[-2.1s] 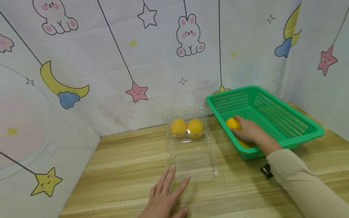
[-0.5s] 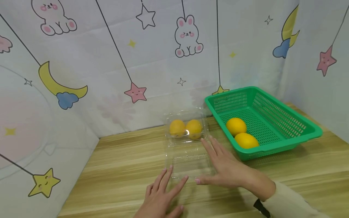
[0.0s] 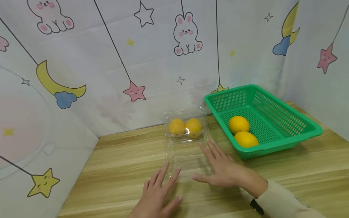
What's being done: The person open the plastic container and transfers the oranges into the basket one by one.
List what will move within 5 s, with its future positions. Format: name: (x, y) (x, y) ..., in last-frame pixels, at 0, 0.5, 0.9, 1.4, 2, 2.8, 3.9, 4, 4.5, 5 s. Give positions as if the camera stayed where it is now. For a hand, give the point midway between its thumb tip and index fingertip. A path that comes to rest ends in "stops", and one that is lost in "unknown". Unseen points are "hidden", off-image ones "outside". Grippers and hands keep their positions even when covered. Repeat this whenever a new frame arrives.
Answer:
clear plastic clamshell container: (189, 158) (188, 158) (189, 159) (188, 159) (187, 158) (173, 157) (155, 154) (154, 154) (148, 150) (144, 145)
left hand: (180, 180) (174, 165) (172, 161) (169, 160) (169, 161) (156, 162) (137, 160) (136, 160) (130, 158) (126, 153)
right hand: (193, 157) (192, 161) (193, 161) (193, 158) (191, 159) (178, 160) (159, 158) (158, 158) (152, 155) (147, 150)

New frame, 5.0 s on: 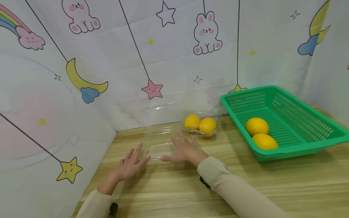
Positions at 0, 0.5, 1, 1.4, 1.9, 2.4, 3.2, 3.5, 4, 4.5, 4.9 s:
clear plastic clamshell container: (201, 123) (201, 123) (201, 123) (201, 123) (202, 123) (203, 125) (208, 136) (210, 140) stops
left hand: (143, 148) (140, 146) (139, 147) (139, 147) (164, 139) (191, 138) (198, 148) (199, 151) (197, 153) (198, 151) (196, 148)
right hand: (163, 146) (159, 143) (165, 136) (183, 129) (194, 127) (200, 129) (207, 145) (210, 150) (209, 151) (209, 151) (208, 148)

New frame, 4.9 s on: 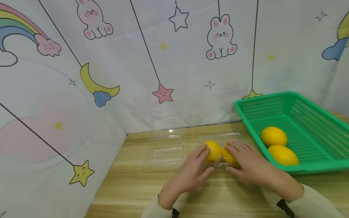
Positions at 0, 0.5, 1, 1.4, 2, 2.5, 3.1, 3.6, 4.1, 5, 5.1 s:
left hand: (207, 156) (200, 166) (200, 168) (202, 164) (201, 164) (200, 166) (208, 175) (218, 163) (217, 161) (222, 161) (222, 161)
right hand: (220, 157) (217, 161) (212, 163) (216, 163) (217, 163) (216, 166) (219, 167) (224, 167) (229, 166) (243, 162) (244, 161)

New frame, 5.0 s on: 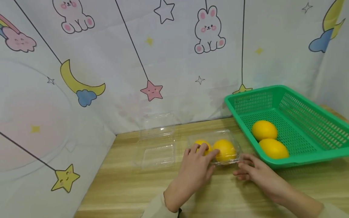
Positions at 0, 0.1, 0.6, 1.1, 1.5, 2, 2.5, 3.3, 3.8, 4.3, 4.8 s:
clear plastic clamshell container: (214, 147) (214, 147) (213, 147) (213, 146) (213, 147) (211, 145) (209, 140) (209, 133) (207, 132) stops
left hand: (213, 158) (213, 158) (212, 158) (214, 157) (214, 158) (210, 154) (208, 149) (195, 130) (194, 143) (199, 161) (199, 165)
right hand: (235, 158) (236, 157) (236, 158) (235, 158) (234, 158) (231, 154) (228, 152) (228, 151) (228, 150) (230, 159) (217, 160)

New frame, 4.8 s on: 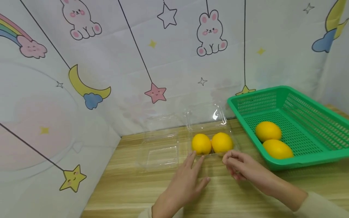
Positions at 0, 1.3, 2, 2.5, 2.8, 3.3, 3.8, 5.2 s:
orange: (201, 144) (200, 144) (201, 144) (201, 143) (200, 143) (198, 134) (210, 126) (278, 120)
right hand: (220, 161) (196, 137) (196, 142) (196, 142) (194, 141) (193, 131) (203, 124) (269, 118)

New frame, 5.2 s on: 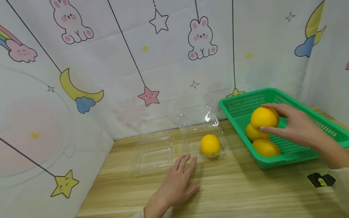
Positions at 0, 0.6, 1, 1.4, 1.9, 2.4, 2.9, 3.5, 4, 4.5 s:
orange: (264, 120) (292, 134) (290, 140) (288, 142) (288, 144) (288, 144) (288, 144) (287, 145) (287, 145) hidden
right hand: (257, 118) (281, 131) (279, 136) (278, 138) (277, 139) (277, 138) (276, 138) (275, 133) (265, 126) (240, 128)

